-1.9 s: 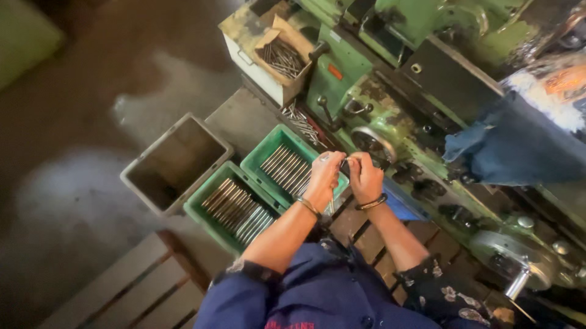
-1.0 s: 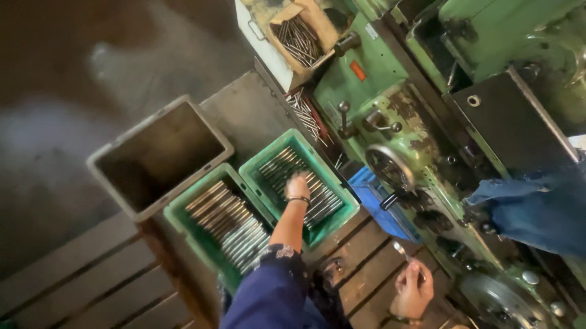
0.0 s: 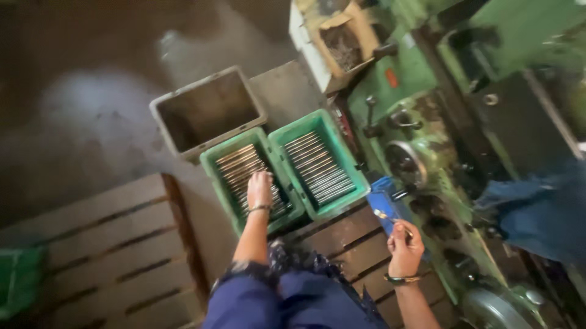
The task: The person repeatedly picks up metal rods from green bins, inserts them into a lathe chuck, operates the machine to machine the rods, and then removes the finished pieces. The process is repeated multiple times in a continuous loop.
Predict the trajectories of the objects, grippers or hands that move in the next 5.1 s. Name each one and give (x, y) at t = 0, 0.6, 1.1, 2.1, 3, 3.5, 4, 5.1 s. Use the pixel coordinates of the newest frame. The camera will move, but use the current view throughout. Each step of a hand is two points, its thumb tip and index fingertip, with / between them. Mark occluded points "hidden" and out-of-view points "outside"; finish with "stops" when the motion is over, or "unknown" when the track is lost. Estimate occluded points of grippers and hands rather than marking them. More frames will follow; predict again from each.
steel rod: (260, 177) (442, 254) (484, 303) (522, 320) outside (481, 318) (418, 257) outside
metal clamp ring: (379, 214) (452, 247) (490, 294) hidden hidden (497, 285) (403, 238) outside
small metal key wrench: (396, 225) (473, 261) (501, 315) hidden hidden outside hidden hidden
feed handwheel with chrome handle: (499, 313) (499, 313) (499, 313) (499, 313) (499, 313) (499, 313) outside outside
left hand: (270, 176)/(269, 171) (446, 226)/(466, 238) (502, 278)/(500, 302) outside outside (511, 300)/(500, 282) (419, 246)/(413, 237) outside
right hand: (399, 226)/(397, 223) (470, 266)/(468, 258) (498, 319)/(499, 308) outside outside outside outside outside

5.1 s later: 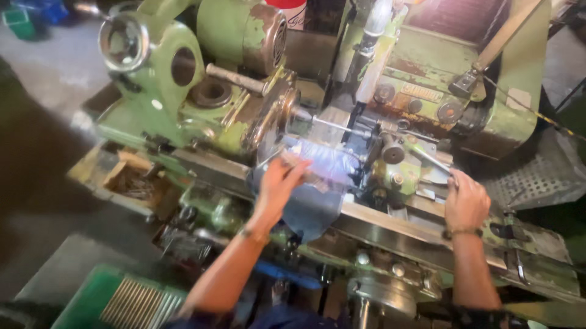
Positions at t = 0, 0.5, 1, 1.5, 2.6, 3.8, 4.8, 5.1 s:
steel rod: (298, 167) (337, 138) (333, 143) (334, 143) (331, 132) (329, 135) (323, 130) (356, 119)
steel rod: (333, 125) (339, 128) (337, 133) (340, 135) (330, 147) (324, 150) (319, 143) (358, 145)
metal clamp ring: (283, 154) hidden hidden hidden (318, 129) (317, 131) (306, 125) (330, 115)
metal clamp ring: (314, 119) (324, 124) (323, 129) (323, 130) hidden hidden hidden (351, 126)
tailstock lever with black knob: (430, 160) (423, 159) (422, 162) (424, 163) (418, 163) (419, 165) (433, 152) (433, 152)
left hand: (305, 166)/(303, 162) (338, 120)/(341, 129) (334, 130)/(335, 134) (336, 131)/(337, 136) (334, 127)/(333, 132) (327, 131)/(327, 134) (322, 125)/(321, 128) (359, 135)/(354, 119)
right hand: (450, 181)/(453, 173) (437, 167)/(442, 167) (436, 172)/(440, 169) (439, 174)/(443, 172) (431, 174)/(435, 179) (431, 176)/(436, 181) (494, 216)/(491, 208) (492, 300)/(486, 297)

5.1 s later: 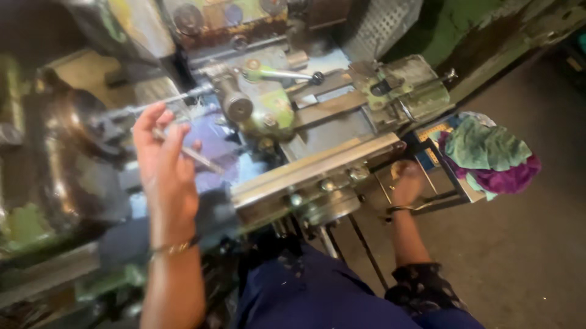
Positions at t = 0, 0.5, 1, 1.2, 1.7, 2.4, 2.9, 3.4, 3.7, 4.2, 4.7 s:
steel rod: (190, 153) (295, 268) (287, 258) (271, 269) outside outside outside outside outside outside hidden
metal clamp ring: (159, 133) (291, 238) (287, 250) (270, 262) (240, 324) outside outside outside outside (227, 327) outside
small metal key wrench: hidden hidden hidden (283, 249) (257, 301) outside outside outside outside (238, 323) outside
feed handwheel with chrome handle: (331, 207) (331, 207) (329, 197) (331, 190) stops
left hand: (183, 133)/(161, 111) (305, 243)/(292, 225) (301, 247)/(293, 243) (282, 256)/(278, 256) (252, 309)/(239, 314) outside outside outside outside outside outside
right hand: (411, 162)/(405, 161) (354, 182)/(355, 172) (327, 201)/(319, 208) (289, 239)/(283, 245) (258, 288)/(255, 301) outside outside outside outside (239, 324)/(240, 319) outside

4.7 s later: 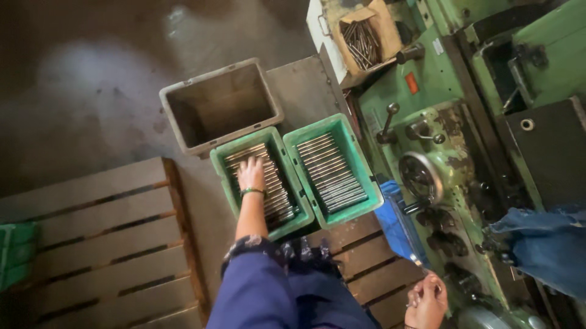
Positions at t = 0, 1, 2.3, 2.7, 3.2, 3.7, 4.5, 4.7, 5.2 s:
steel rod: (251, 164) (501, 317) outside outside outside outside outside outside outside
metal clamp ring: (415, 260) (515, 315) outside outside outside outside (479, 311) (506, 310) outside
small metal key wrench: (428, 272) outside outside outside outside outside hidden hidden hidden
left hand: (259, 167)/(260, 159) (521, 294)/(529, 308) outside outside outside outside (489, 323)/(485, 320) outside/(510, 316) outside
right hand: (432, 278)/(429, 276) outside outside outside outside outside outside outside outside

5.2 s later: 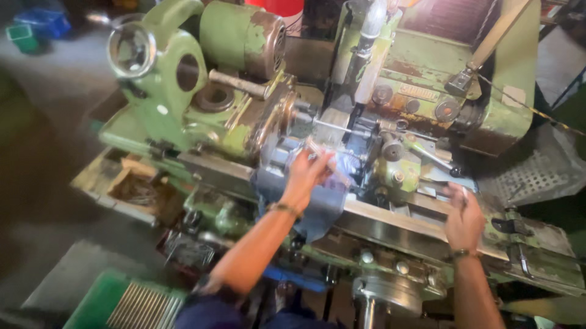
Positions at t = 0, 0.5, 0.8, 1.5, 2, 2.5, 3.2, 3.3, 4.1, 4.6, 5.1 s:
steel rod: (335, 126) (339, 128) (336, 134) (341, 142) (340, 141) (336, 134) (329, 152) (329, 152) (326, 154) (326, 157) (345, 131)
steel rod: (320, 161) (332, 133) (331, 139) (333, 145) (332, 144) (332, 138) (331, 138) (332, 138) (332, 137) (334, 139) (341, 117)
metal clamp ring: (317, 121) (321, 122) (322, 129) (323, 134) (321, 134) (318, 130) hidden hidden hidden hidden (328, 113)
metal clamp ring: (311, 156) hidden hidden hidden hidden hidden (319, 137) (319, 137) (317, 137) (316, 138) hidden
tailstock lever with black knob: (432, 157) (418, 154) (417, 158) (419, 162) (418, 161) (414, 165) (413, 161) (414, 161) (411, 161) (414, 152) (428, 148)
left hand: (326, 157)/(327, 154) (335, 120)/(339, 128) (333, 130)/(336, 136) (335, 134)/(335, 139) (333, 133)/(332, 140) (330, 130)/(331, 136) (327, 135)/(326, 139) (328, 136)/(326, 138) (326, 136)/(327, 136) (324, 136)/(326, 139) (341, 117)/(341, 116)
right hand: (457, 192)/(452, 186) (433, 164)/(436, 165) (433, 169)/(436, 171) (435, 174)/(438, 175) (434, 173)/(437, 175) (431, 176)/(436, 183) (430, 174)/(435, 178) (430, 174)/(435, 179) (426, 176)/(431, 181) (433, 169)/(434, 161) (537, 299)/(525, 292)

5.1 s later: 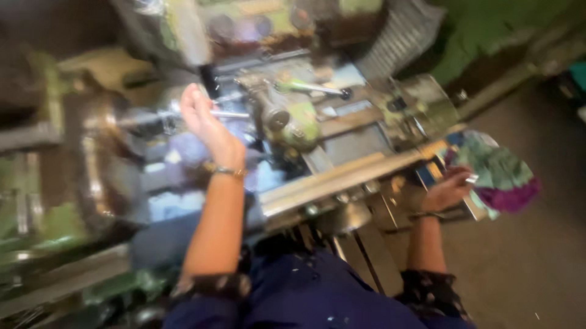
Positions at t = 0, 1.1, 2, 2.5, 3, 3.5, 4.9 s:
steel rod: (218, 113) (320, 262) outside outside outside outside hidden
metal clamp ring: (179, 108) (319, 253) outside outside outside outside outside
small metal key wrench: (470, 179) hidden (256, 315) outside outside (230, 328) outside
feed handwheel with chrome handle: (344, 219) (346, 212) (347, 198) stops
left hand: (199, 101)/(199, 95) (335, 252)/(323, 245) outside outside outside outside outside
right hand: (471, 171)/(459, 168) (344, 210)/(340, 207) (257, 309)/(258, 324) outside outside outside/(230, 325) outside

